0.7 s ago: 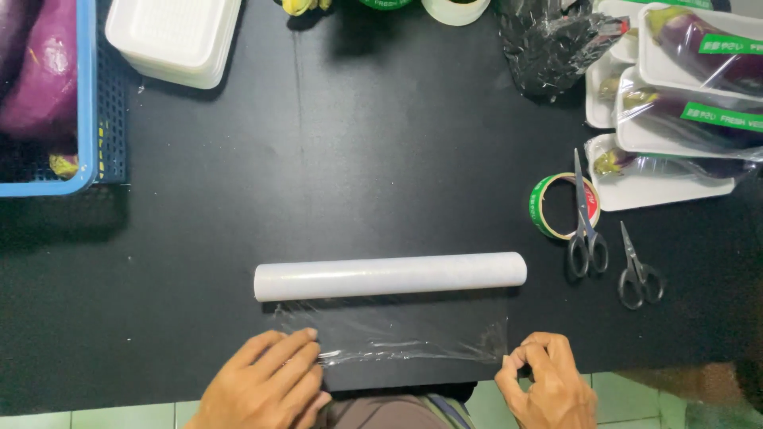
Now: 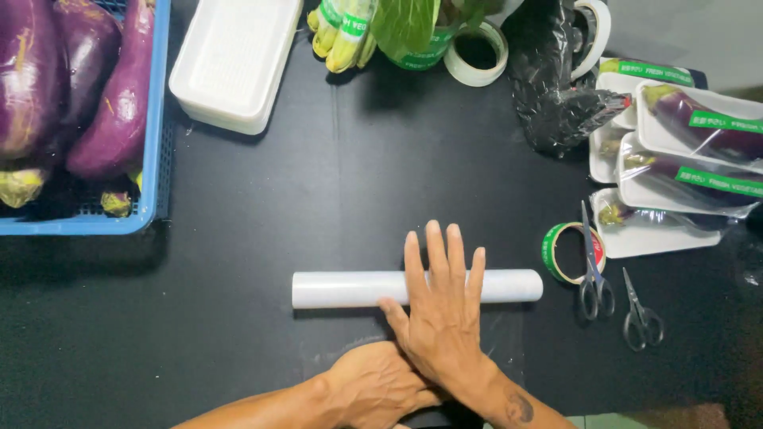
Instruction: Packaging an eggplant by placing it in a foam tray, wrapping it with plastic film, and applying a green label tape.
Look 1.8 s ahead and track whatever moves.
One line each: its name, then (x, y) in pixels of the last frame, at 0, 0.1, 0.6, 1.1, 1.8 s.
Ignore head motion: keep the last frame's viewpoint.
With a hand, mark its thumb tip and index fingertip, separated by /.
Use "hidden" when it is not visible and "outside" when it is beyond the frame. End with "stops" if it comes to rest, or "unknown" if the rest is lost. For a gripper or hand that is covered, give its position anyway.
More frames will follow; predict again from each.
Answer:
roll of clear plastic film: (416, 288) (415, 257) (415, 221) (417, 156) (417, 136)
left hand: (426, 415)/(466, 386) (423, 403)/(469, 389) (444, 399)/(481, 382) (437, 375)/(475, 358) (439, 357)/(480, 337)
right hand: (379, 299)/(410, 238) (385, 229)/(416, 175) (402, 221)/(414, 175) (418, 96)/(461, 51) (406, 112)/(454, 63)

